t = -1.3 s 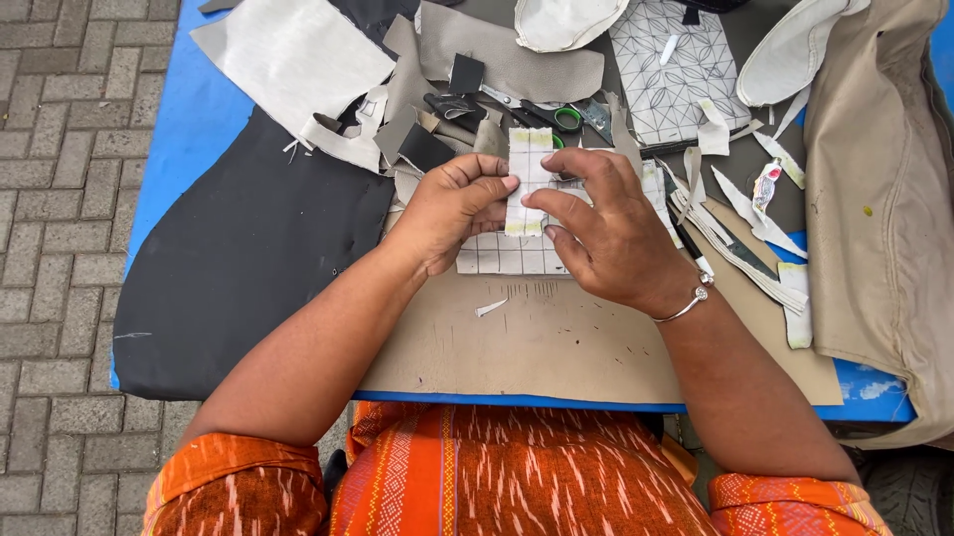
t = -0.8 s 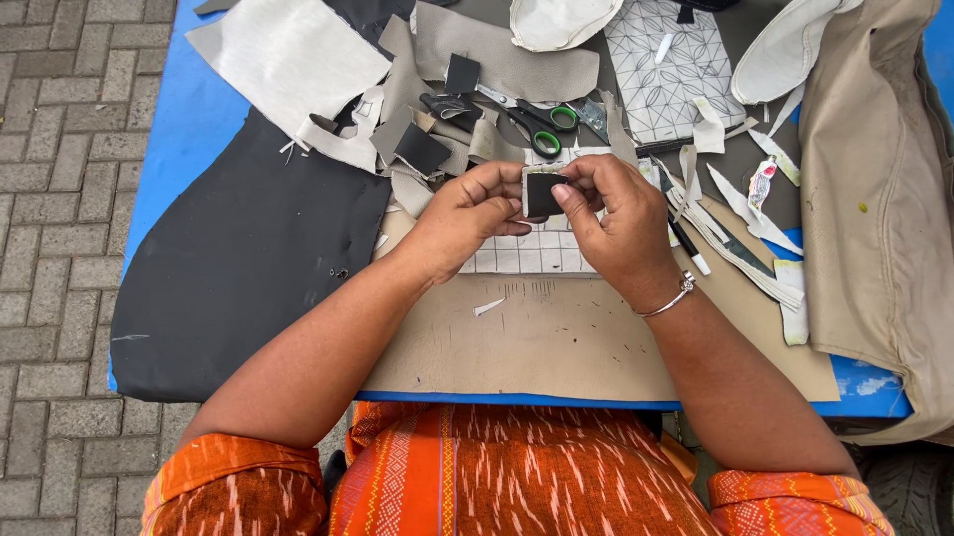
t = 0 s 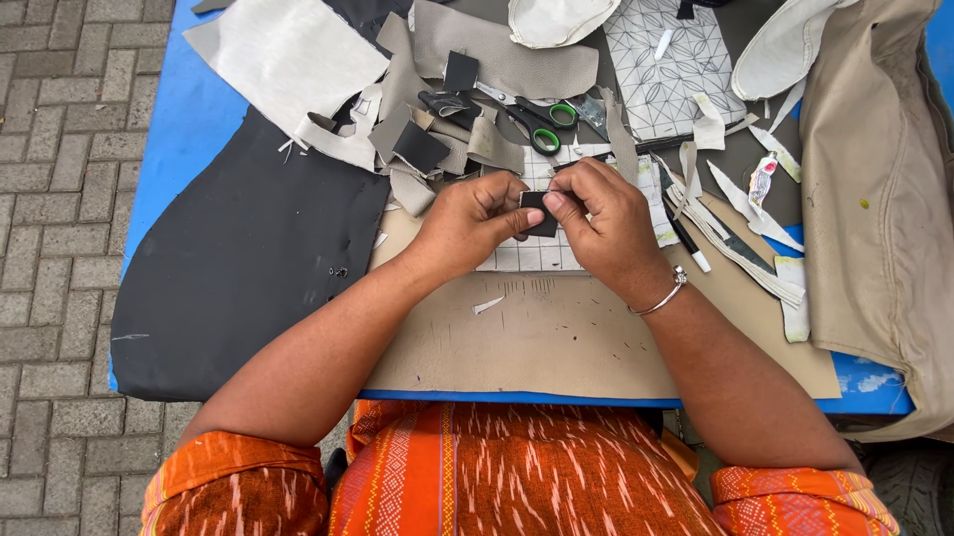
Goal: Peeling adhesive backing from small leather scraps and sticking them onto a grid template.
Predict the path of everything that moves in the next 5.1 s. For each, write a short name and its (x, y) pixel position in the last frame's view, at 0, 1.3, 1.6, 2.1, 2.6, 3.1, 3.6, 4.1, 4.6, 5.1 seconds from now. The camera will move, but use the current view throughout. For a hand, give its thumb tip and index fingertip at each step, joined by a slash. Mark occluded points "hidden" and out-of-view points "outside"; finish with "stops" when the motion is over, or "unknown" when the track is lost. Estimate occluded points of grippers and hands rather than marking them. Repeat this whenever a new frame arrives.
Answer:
grey leather piece with white backing: hidden hidden hidden (527, 177) (541, 190) (540, 205) (525, 191) (505, 184) hidden hidden
long narrow grey leather strip: (620, 134) (620, 134) (620, 134) (620, 134) (620, 134) (620, 134) (620, 134) (620, 134) (623, 153) (697, 136)
left hand: (531, 215)/(531, 206) (488, 146)/(507, 130) (493, 152)/(515, 159) (512, 191)/(520, 158) (545, 204)/(543, 177) (530, 199)/(530, 192) (519, 175)/(525, 163) (524, 188)/(533, 149) (539, 212)/(547, 184) (531, 227)/(538, 195)
right hand: (550, 187)/(552, 193) (557, 224)/(563, 197) (554, 190)/(549, 178) (525, 215)/(524, 198) (557, 179)/(554, 165) (553, 188)/(554, 194) (586, 156)/(573, 172) (622, 186)/(617, 127) (632, 157)/(627, 141) (726, 127)/(710, 93)

